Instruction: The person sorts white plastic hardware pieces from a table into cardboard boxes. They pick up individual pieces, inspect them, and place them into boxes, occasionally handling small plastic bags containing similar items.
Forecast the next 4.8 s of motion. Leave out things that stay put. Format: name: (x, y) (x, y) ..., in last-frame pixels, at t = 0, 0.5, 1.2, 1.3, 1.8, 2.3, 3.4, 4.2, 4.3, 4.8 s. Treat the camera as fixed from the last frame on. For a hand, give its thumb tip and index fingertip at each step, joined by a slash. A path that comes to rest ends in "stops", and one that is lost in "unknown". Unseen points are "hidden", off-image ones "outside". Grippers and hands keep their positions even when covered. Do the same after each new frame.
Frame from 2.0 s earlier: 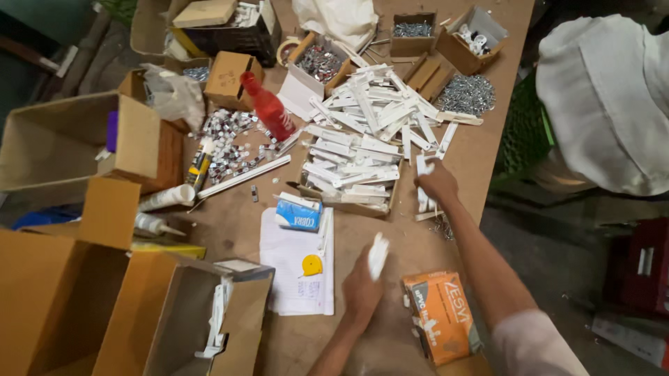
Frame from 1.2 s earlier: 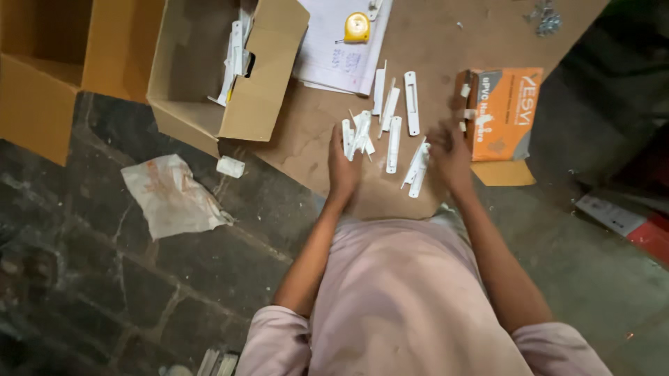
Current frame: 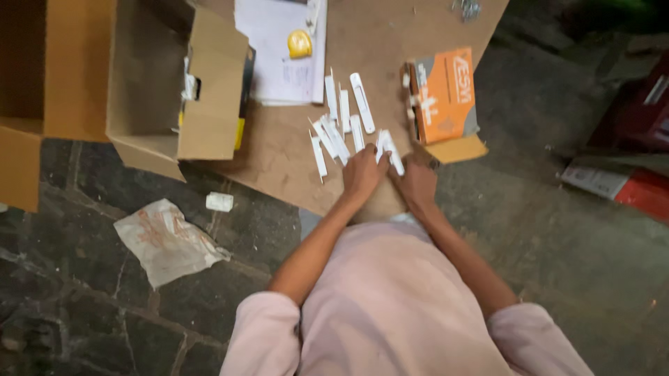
white window latch: (393, 154) (378, 200) (348, 185) (340, 186) (350, 184) (336, 181) (348, 197) (350, 203) (361, 208) (359, 193)
white window latch: (379, 144) (379, 144) (379, 144) (379, 144) (379, 144) (379, 144) (380, 196) (395, 174) (395, 183) (414, 190)
left hand: (388, 153)/(375, 155) (374, 191)/(362, 160) (338, 171)/(339, 152) (326, 167)/(331, 148) (300, 154)/(345, 147) (321, 150)/(339, 140) (376, 190)/(371, 180) (380, 211)/(376, 180) (383, 216)/(377, 188) (383, 190)/(375, 173)
right hand: (390, 168)/(403, 166) (384, 224)/(401, 217) (380, 221)/(373, 200) (378, 224)/(368, 203) (382, 215)/(368, 210) (391, 168)/(390, 164) (381, 198)/(380, 190) (395, 185)/(387, 172) (397, 192)/(390, 181) (423, 190)/(417, 191)

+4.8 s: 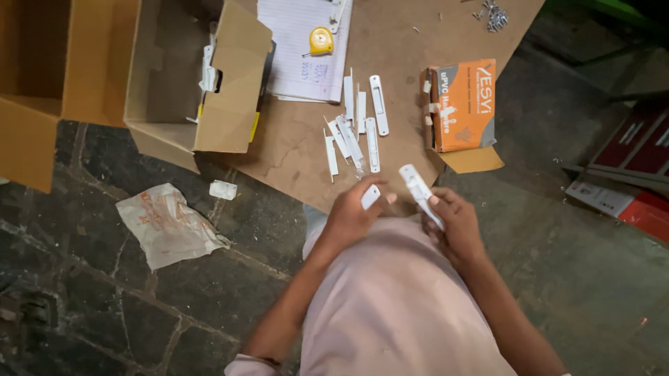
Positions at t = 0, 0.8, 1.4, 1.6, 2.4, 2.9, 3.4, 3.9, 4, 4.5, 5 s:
white window latch: (370, 196) (349, 164) (311, 166) (139, 111) (329, 164) (334, 193) (327, 206) (322, 210) (322, 211) (316, 215) (287, 172)
white window latch: (421, 195) (395, 201) (344, 203) (204, 116) hidden hidden hidden hidden hidden hidden hidden
white window latch: (372, 144) (372, 144) (372, 144) (372, 144) (372, 144) (372, 144) (374, 140) (6, 217) outside hidden hidden
white window latch: (350, 140) (350, 140) (350, 140) (350, 140) (350, 140) (350, 140) (353, 200) (327, 222) (319, 224) (310, 235) (366, 242)
clear plastic sleeve: (353, 148) (353, 148) (353, 148) (353, 148) (353, 148) (353, 148) (352, 202) (327, 225) (320, 227) (293, 228) (363, 241)
left hand: (395, 194)/(387, 177) (375, 154)/(377, 170) (332, 159)/(339, 164) (150, 88)/(167, 110) (343, 159)/(340, 164) (362, 177)/(349, 178) (343, 210)/(337, 211) (359, 200)/(352, 193) (356, 205)/(351, 199) (314, 175)/(332, 191) (239, 121)/(297, 115)
right hand: (432, 197)/(426, 197) (431, 211)/(411, 220) (397, 209)/(383, 204) (383, 214)/(369, 200) (352, 112)/(361, 109) (376, 177)/(389, 175) (374, 166)/(382, 162) (172, 126)/(167, 92) (85, 111)/(48, 30) (360, 189)/(357, 187) (399, 210)/(379, 215)

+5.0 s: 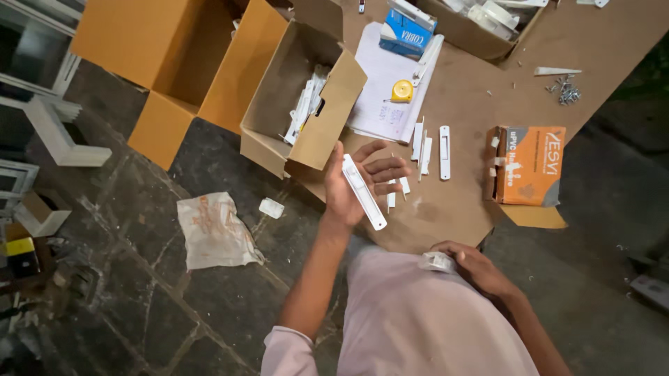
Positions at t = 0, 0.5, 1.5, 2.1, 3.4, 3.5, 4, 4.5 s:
white window latch: (364, 192) (360, 194) (421, 253) (424, 255) (179, 30) outside hidden hidden
white window latch: (439, 262) (435, 258) (492, 252) (499, 246) (494, 238) (492, 237) (465, 235) (459, 229)
clear plastic sleeve: (437, 261) (432, 257) (532, 226) (534, 221) (519, 203) (513, 205) (455, 218) (443, 216)
left hand: (334, 142)/(384, 145) (331, 144)/(382, 146) (393, 198)/(441, 199) (394, 205)/(444, 206) outside outside (403, 169)/(410, 150) (420, 185)/(425, 179)
right hand: (457, 252)/(433, 255) (447, 261)/(432, 256) (454, 291)/(429, 276) (459, 279)/(435, 269) (492, 227)/(475, 216) (490, 223)/(473, 213) (461, 244)/(451, 228) (467, 245)/(469, 230)

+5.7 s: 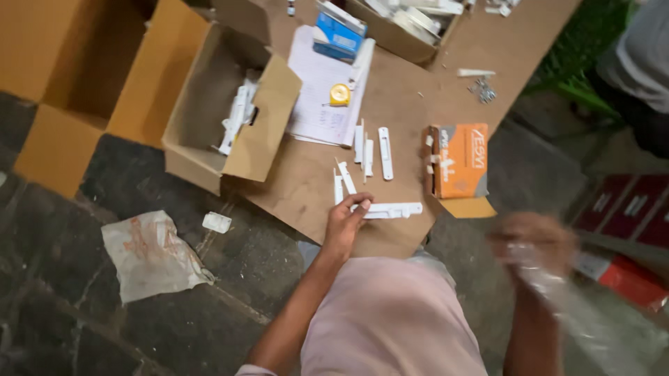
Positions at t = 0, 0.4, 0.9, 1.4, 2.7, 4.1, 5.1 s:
white window latch: (339, 189) (339, 189) (339, 189) (339, 189) (369, 196) (367, 223) (387, 222)
white window latch: (347, 178) (347, 178) (347, 178) (347, 178) (408, 228) (417, 184) hidden
white window latch: (389, 211) (415, 209) (425, 216) (355, 227) (353, 215) (366, 234) (361, 207)
clear plastic sleeve: (570, 308) (523, 288) (535, 286) (403, 235) (407, 205) stops
left hand: (367, 202)/(372, 199) (392, 219)/(398, 209) (402, 232)/(409, 216) (367, 232)/(360, 237) (377, 224)/(367, 207) (367, 213)/(375, 196) (390, 206)/(380, 212)
right hand: (528, 239)/(512, 236) (443, 211)/(430, 207) (450, 206)/(434, 219) (401, 225)/(393, 204) (409, 248)/(427, 250) (404, 224)/(398, 200) (406, 248)/(397, 233)

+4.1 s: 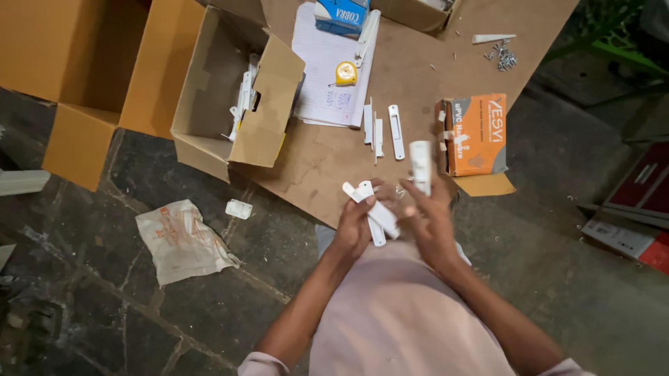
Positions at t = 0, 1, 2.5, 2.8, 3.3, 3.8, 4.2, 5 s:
white window latch: (368, 123) (368, 123) (368, 123) (374, 118) (357, 148) (353, 156) hidden hidden
white window latch: (378, 138) (378, 138) (378, 138) (378, 138) (374, 150) (379, 165) (391, 154) (391, 154)
white window latch: (373, 209) (390, 209) hidden hidden hidden hidden hidden hidden
white window latch: (420, 167) hidden (439, 219) (420, 185) (414, 183) (407, 181) (403, 180) (385, 196)
white window latch: (373, 220) (364, 193) (361, 160) (354, 159) (344, 158) (340, 147) (344, 158) (349, 199)
left hand: (373, 199)/(382, 181) (393, 191)/(384, 198) (373, 158)/(362, 160) (380, 129)/(360, 127) (360, 162)/(358, 161) (340, 149)/(342, 138) (345, 167)/(340, 157) (350, 190)/(362, 177)
right hand: (411, 209)/(404, 184) (413, 234)/(404, 218) (421, 216)/(426, 213) (407, 195)/(412, 187) (372, 166)/(383, 165) (391, 184)/(397, 174) (392, 187)/(396, 179) (375, 217)/(379, 205)

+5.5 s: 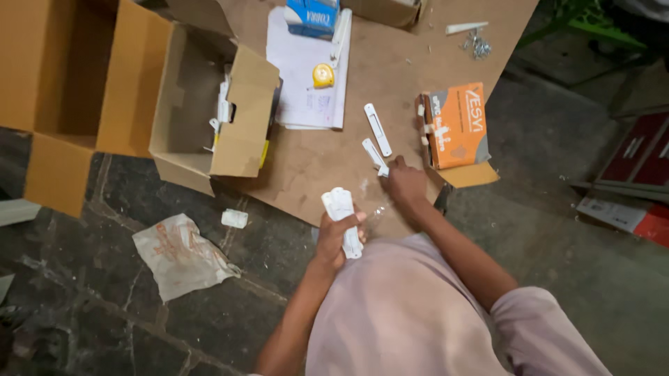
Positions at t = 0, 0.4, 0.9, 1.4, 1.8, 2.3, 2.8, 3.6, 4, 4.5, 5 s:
white window latch: (377, 129) (377, 129) (377, 129) (370, 135) (374, 199) (375, 205) (366, 204) stops
white window latch: (375, 157) (376, 219) (388, 204) hidden hidden hidden hidden hidden hidden hidden hidden
white window latch: (343, 219) (323, 198) (359, 214) (333, 196) (323, 203) (333, 214) (327, 217) (330, 215) (336, 220) (323, 213) (320, 213)
left hand: (360, 218)/(355, 206) (337, 196)/(335, 191) (380, 214)/(374, 200) (349, 197)/(335, 190) (345, 201)/(330, 185) (357, 206)/(340, 189) (349, 209)/(333, 192) (337, 202)/(332, 192) (343, 201)/(343, 196) (337, 200)/(330, 191) (336, 200)/(325, 195)
right hand: (382, 177)/(393, 171) (409, 217)/(389, 204) (384, 208)/(378, 203) (383, 154)/(388, 143) (412, 218)/(397, 198) (406, 219)/(396, 204) (397, 207)/(398, 200) (394, 227)/(393, 212) (379, 233)/(385, 220) (385, 221)/(395, 207) (384, 224)/(397, 199)

